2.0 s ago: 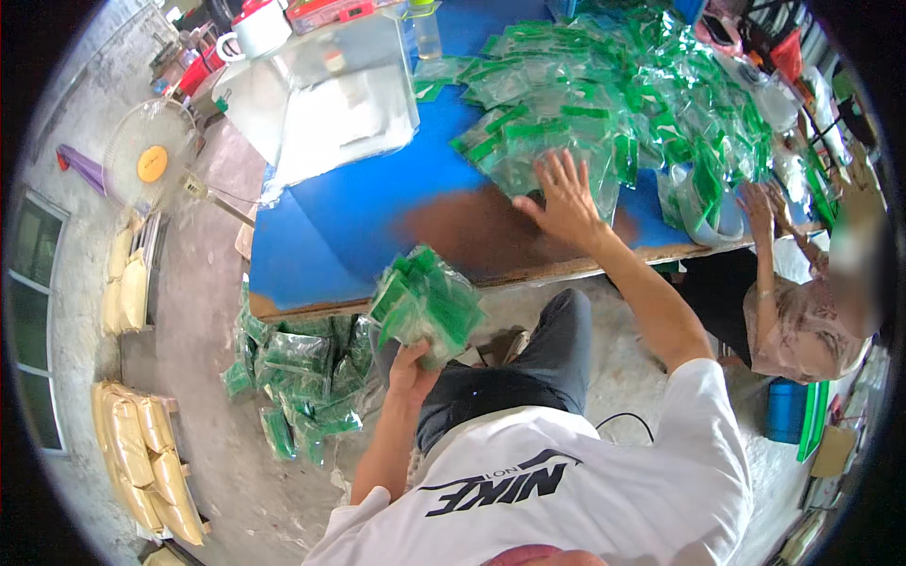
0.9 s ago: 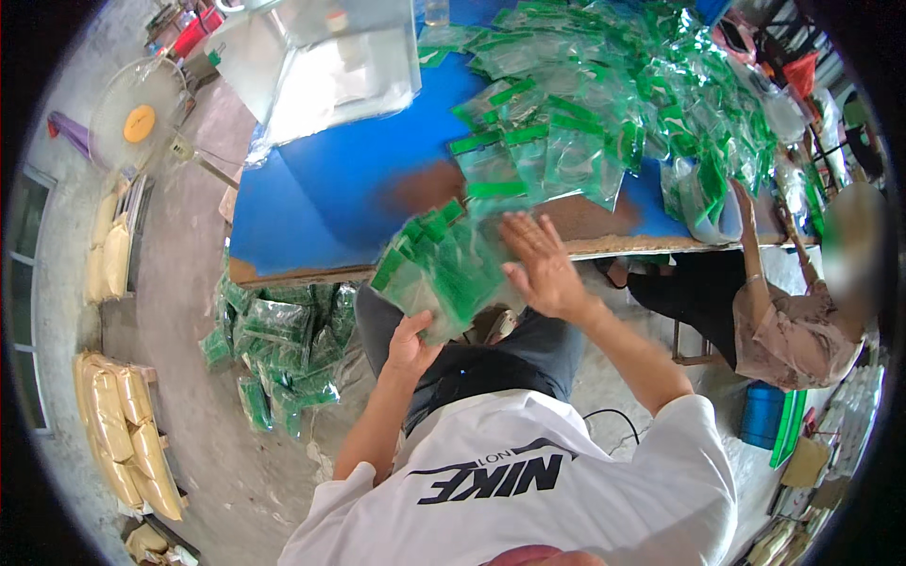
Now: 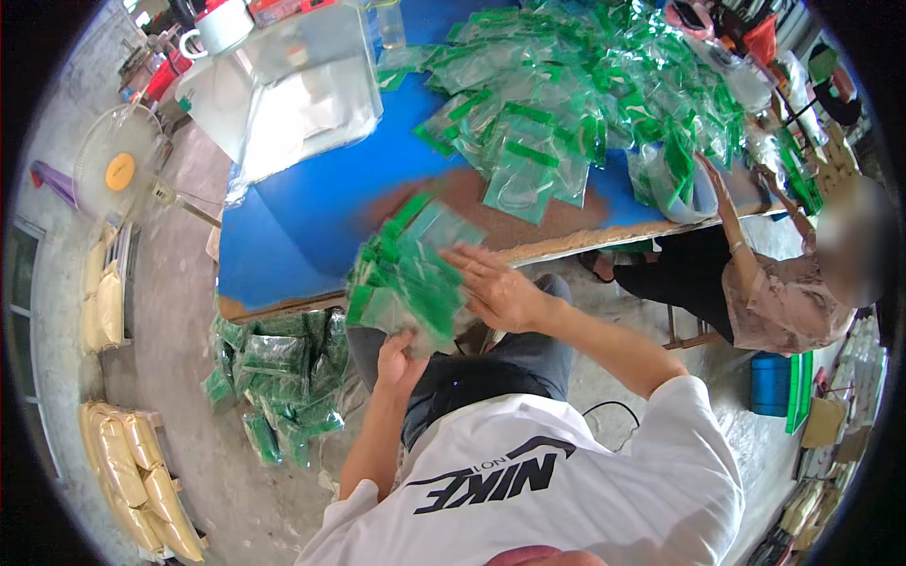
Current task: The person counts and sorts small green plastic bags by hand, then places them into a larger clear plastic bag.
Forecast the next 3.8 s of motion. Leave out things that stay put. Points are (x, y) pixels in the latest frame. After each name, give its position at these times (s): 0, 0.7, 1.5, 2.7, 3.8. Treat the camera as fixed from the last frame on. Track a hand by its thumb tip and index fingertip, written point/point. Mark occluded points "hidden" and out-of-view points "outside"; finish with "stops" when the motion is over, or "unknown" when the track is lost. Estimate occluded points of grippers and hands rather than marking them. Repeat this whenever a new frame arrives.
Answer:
stack of small green plastic bags: (406, 287) (409, 283) (397, 289) (400, 201) (396, 205)
left hand: (405, 332)/(412, 304) (401, 335)/(413, 305) (397, 337)/(407, 309) (412, 250)/(374, 197) (402, 246)/(366, 188)
right hand: (463, 303)/(453, 261) (499, 197)/(517, 158) (452, 263)/(458, 223) (414, 248)/(421, 165) (427, 215)/(437, 162)

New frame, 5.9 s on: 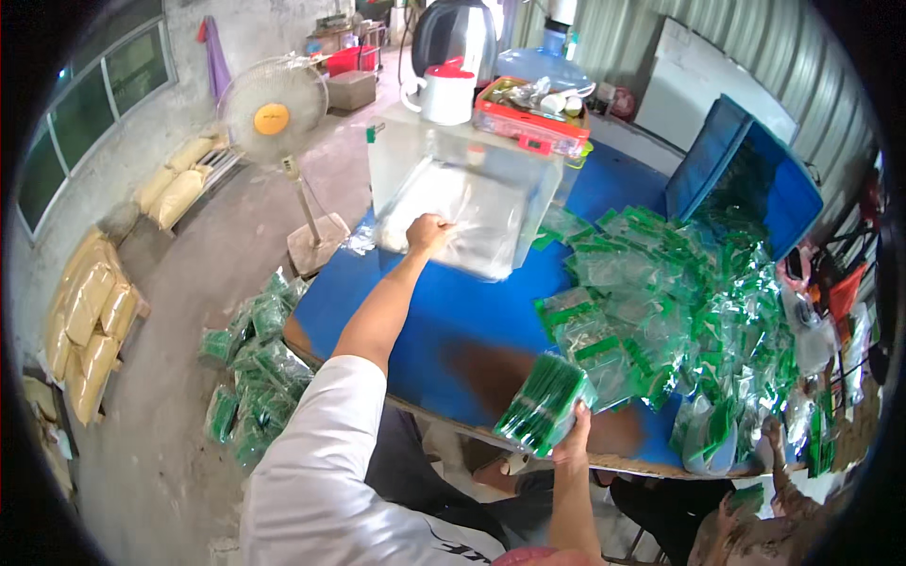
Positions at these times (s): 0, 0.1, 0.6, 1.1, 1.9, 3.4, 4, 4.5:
stack of small green plastic bags: (544, 405) (544, 404) (546, 392) (520, 390) (550, 373) (479, 427) (500, 417) (479, 406)
large clear plastic bag: (464, 219) (465, 223) (457, 308) (433, 314) (513, 345) (531, 442) (528, 428) (500, 428)
left hand: (455, 233)/(442, 236) (452, 225)/(441, 229) (468, 322)/(455, 318) (488, 340)/(483, 336) (557, 391)/(547, 386) (619, 435)/(614, 429) (411, 366)/(436, 363) (421, 367)/(457, 373)
right hand: (576, 404)/(559, 388) (580, 399)/(560, 383) (576, 387)/(563, 369) (535, 379)/(538, 362) (552, 351)/(544, 336) (497, 390)/(506, 373) (510, 400)/(499, 383) (538, 368)/(484, 374)

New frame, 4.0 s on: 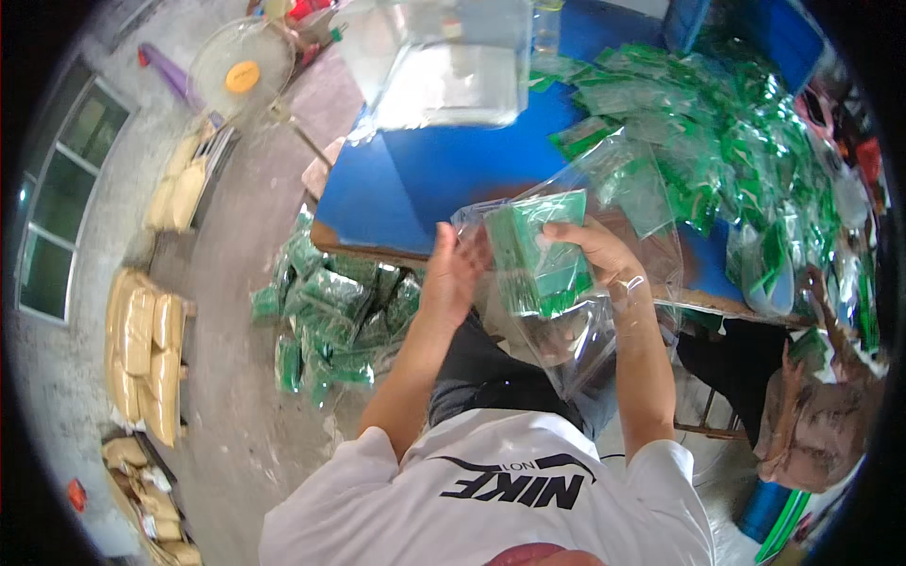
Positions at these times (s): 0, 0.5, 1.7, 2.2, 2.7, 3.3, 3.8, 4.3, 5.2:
stack of small green plastic bags: (541, 253) (518, 250) (494, 225) (510, 228) (507, 225) (514, 212) (519, 193) (477, 203) (452, 175)
large clear plastic bag: (573, 262) (549, 269) (523, 258) (539, 265) (538, 249) (553, 247) (559, 229) (501, 228) (454, 197)
thick stack of small green plastic bags: (764, 265) (764, 265) (764, 265) (764, 265) (764, 265) (764, 265) (764, 265) (791, 247) (578, 218)
left hand: (435, 220)/(464, 215) (448, 221)/(489, 223) (441, 222)/(452, 219) (447, 202)/(443, 174) (499, 199)/(502, 178) (475, 207)/(473, 188) (523, 213)/(524, 167) (487, 226)/(492, 182) (573, 248)/(569, 187)
right hand: (545, 229)/(532, 219) (569, 196)/(516, 215) (542, 216)/(513, 223) (553, 221)/(527, 229) (540, 223)/(539, 218) (561, 212)/(545, 222) (738, 240)/(783, 249) (807, 252)/(807, 257) (573, 262)/(609, 200)

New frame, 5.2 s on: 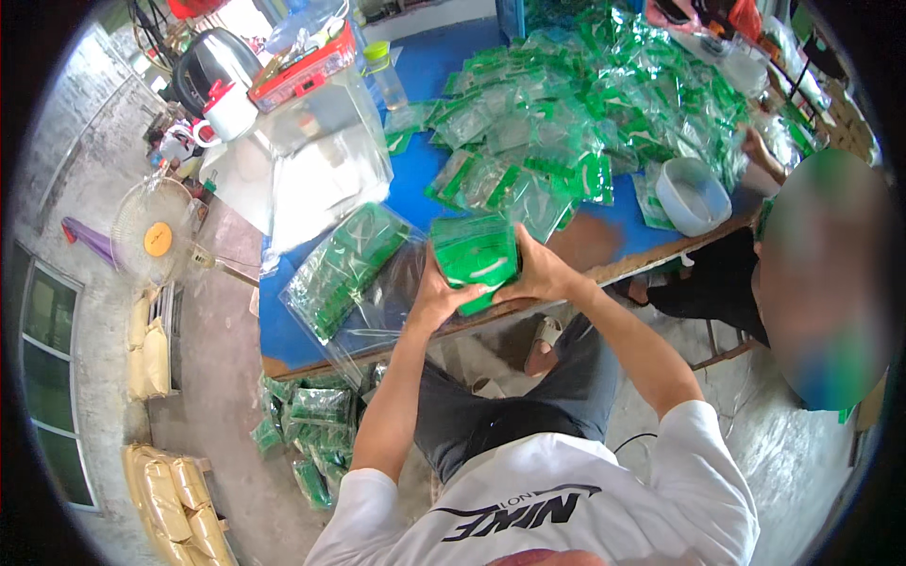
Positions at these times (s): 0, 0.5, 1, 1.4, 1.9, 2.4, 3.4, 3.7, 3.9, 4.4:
stack of small green plastic bags: (347, 269) (347, 269) (347, 269) (347, 269) (347, 269) (347, 269) (347, 269) (347, 269) (347, 269) (379, 287)
large clear plastic bag: (368, 290) (368, 290) (368, 290) (368, 290) (368, 290) (376, 282) (369, 280) (377, 294) (394, 287) (424, 277)
thick stack of small green plastic bags: (474, 258) (480, 256) (486, 251) (458, 232) (440, 280) (538, 240) (451, 284) (401, 271) (408, 258) (399, 282)
left hand: (486, 284)/(459, 230) (491, 285)/(442, 218) (492, 285)/(480, 235) (457, 273)/(452, 232) (378, 279)/(417, 249) (422, 340)/(395, 294) (398, 285)/(396, 278) (450, 270)/(444, 261) (412, 248)/(392, 229) (336, 261)/(345, 248)
right hand: (494, 295)/(501, 222) (495, 288)/(506, 215) (494, 293)/(504, 218) (465, 293)/(526, 189) (458, 309)/(511, 222) (583, 249)/(566, 230) (459, 263)/(454, 261) (439, 258)/(429, 257) (421, 244)/(425, 245) (406, 263)/(439, 247)

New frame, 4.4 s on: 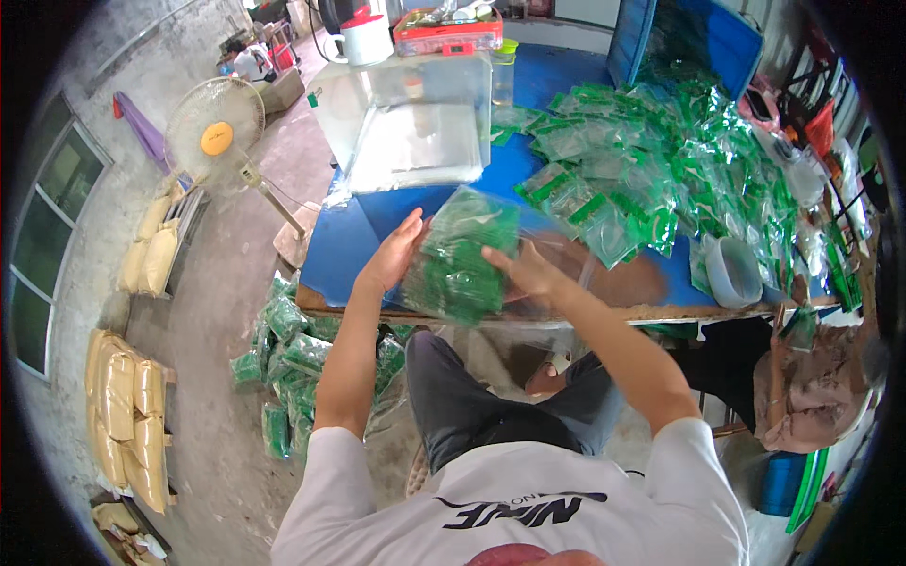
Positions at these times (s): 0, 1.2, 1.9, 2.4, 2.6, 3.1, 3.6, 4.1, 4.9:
stack of small green plastic bags: (450, 255) (459, 252) (388, 234) (373, 225) stops
large clear plastic bag: (488, 262) (504, 279) (402, 271) (375, 262) stops
thick stack of small green plastic bags: (470, 258) (469, 255) (398, 243) (378, 236) stops
fanned bunch of small green plastic bags: hidden hidden hidden (567, 278) (528, 308) (488, 307) (466, 324) (481, 318) (477, 315)
left hand: (414, 216)/(419, 209) (451, 288)/(461, 216) (386, 282)/(415, 251) (525, 348)/(529, 357) (536, 331)/(539, 332) (498, 330)/(492, 321) (484, 342)/(477, 327) (493, 338)/(488, 324) (482, 339)/(476, 321)
right hand: (483, 242)/(507, 240) (567, 296)/(558, 296) (554, 227)/(586, 191) (583, 311)/(585, 280) (569, 334)/(563, 307) (548, 291)/(547, 264) (494, 264)/(499, 249) (548, 299)/(552, 260) (528, 283)/(521, 305)

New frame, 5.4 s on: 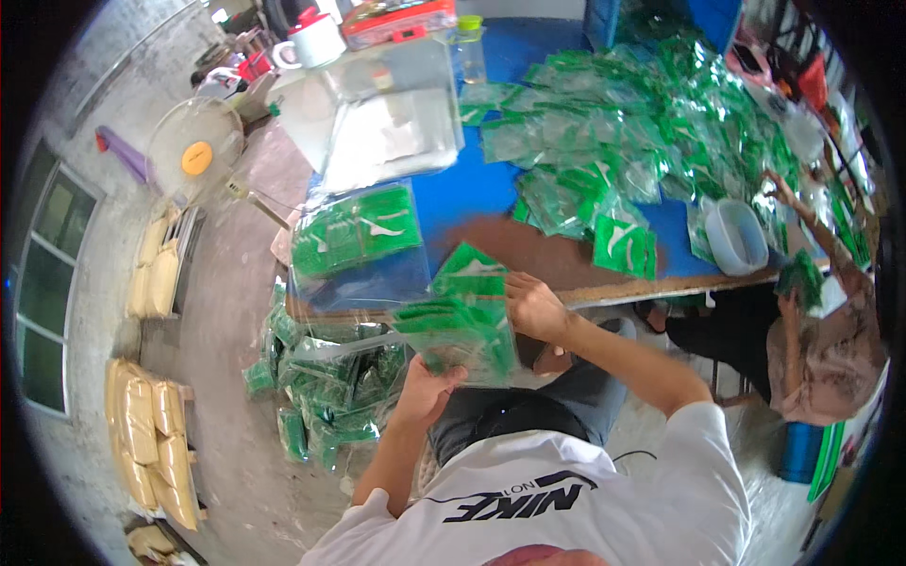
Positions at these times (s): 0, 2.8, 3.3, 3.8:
fanned bunch of small green plastic bags: (456, 337) (470, 308) (472, 315) (459, 312)
left hand: (462, 371)/(454, 341) (480, 341)/(479, 325) (468, 343)/(473, 327) (464, 336)/(457, 318)
right hand: (495, 320)/(482, 295) (498, 207)/(504, 198) (540, 221)/(545, 178) (519, 286)/(508, 267)

